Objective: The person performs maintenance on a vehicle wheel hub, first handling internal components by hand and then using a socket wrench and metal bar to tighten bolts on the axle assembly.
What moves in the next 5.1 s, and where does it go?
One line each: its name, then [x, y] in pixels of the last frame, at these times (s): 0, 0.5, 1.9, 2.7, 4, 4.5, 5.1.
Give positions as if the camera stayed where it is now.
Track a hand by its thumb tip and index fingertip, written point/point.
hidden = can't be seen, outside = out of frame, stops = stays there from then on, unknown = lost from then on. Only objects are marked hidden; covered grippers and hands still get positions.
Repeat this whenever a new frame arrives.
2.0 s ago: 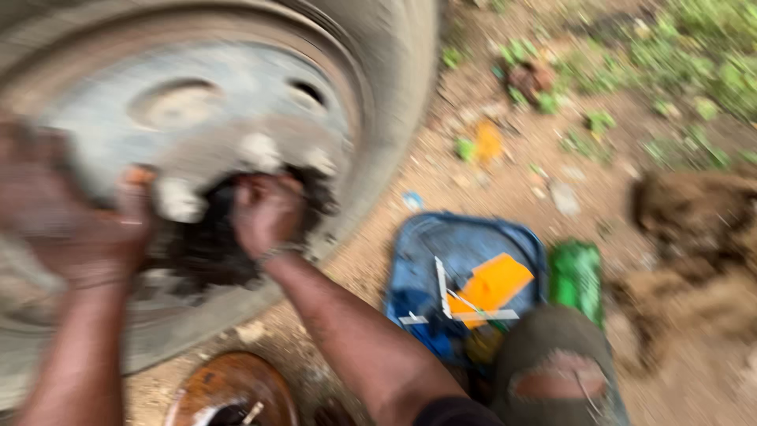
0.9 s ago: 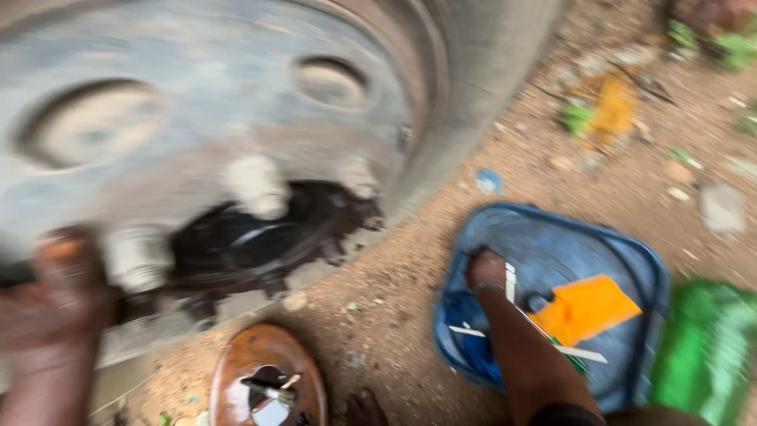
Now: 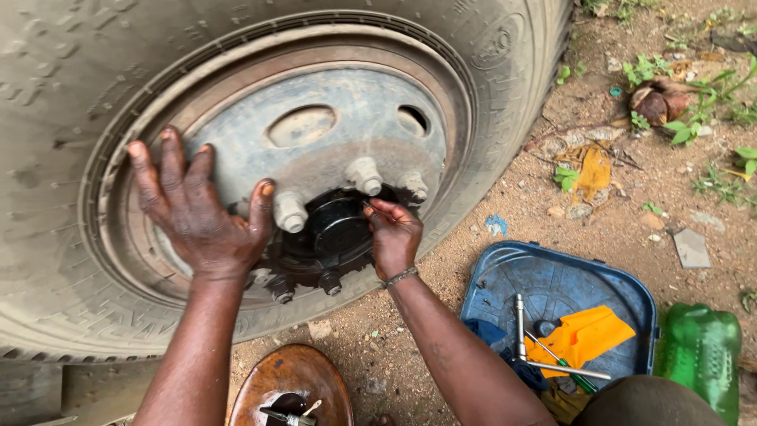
right hand: [369, 210]/[373, 202] [371, 210]/[372, 203] [370, 210]/[371, 206] [369, 208]/[373, 206] [371, 199]/[365, 209] [372, 206]/[368, 211] [372, 208]/[367, 221]

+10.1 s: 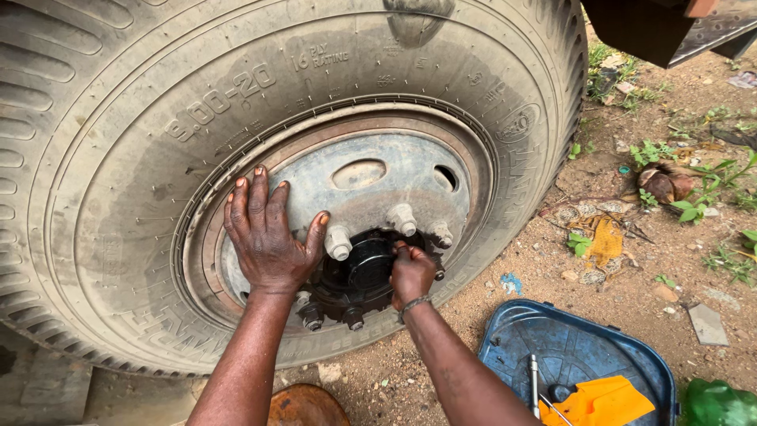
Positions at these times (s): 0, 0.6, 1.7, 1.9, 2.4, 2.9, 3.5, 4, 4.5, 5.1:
left hand: [323, 216]/[281, 188] [322, 216]/[280, 188] [324, 216]/[283, 187] [327, 213]/[283, 179] [307, 214]/[266, 179] [296, 230]/[257, 214] [282, 226]/[253, 193] [271, 347]/[258, 333] [280, 337]/[270, 324] [284, 337]/[278, 325]
right hand: [399, 246]/[393, 253] [396, 242]/[392, 250] [398, 241]/[395, 253] [403, 248]/[399, 260] [519, 348]/[521, 351] [497, 338]/[492, 333] [423, 321]/[425, 315] [369, 244]/[367, 237] [354, 253]/[356, 248] [351, 249]/[357, 246]

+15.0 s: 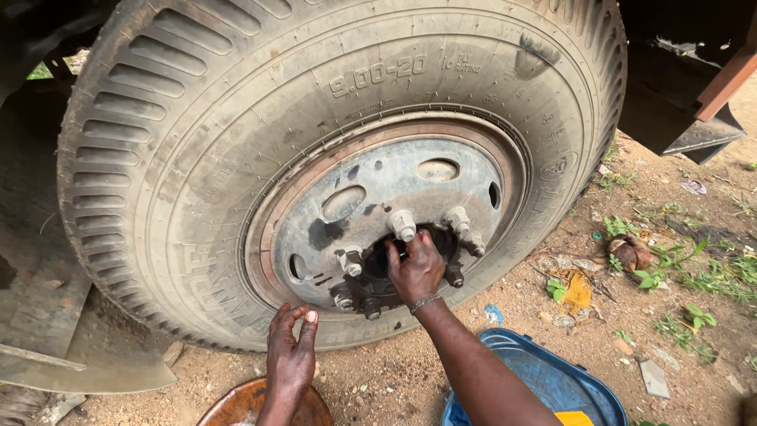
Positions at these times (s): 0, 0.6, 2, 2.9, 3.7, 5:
left hand: [313, 314]/[307, 310] [313, 312]/[306, 309] [327, 310]/[319, 314] [307, 332]/[299, 332] [305, 358]/[295, 352] [333, 309]/[314, 302]
right hand: [393, 241]/[405, 234] [391, 241]/[401, 243] [382, 243]/[391, 236] [481, 357]/[478, 354] [478, 352]/[477, 352] [373, 273]/[375, 265]

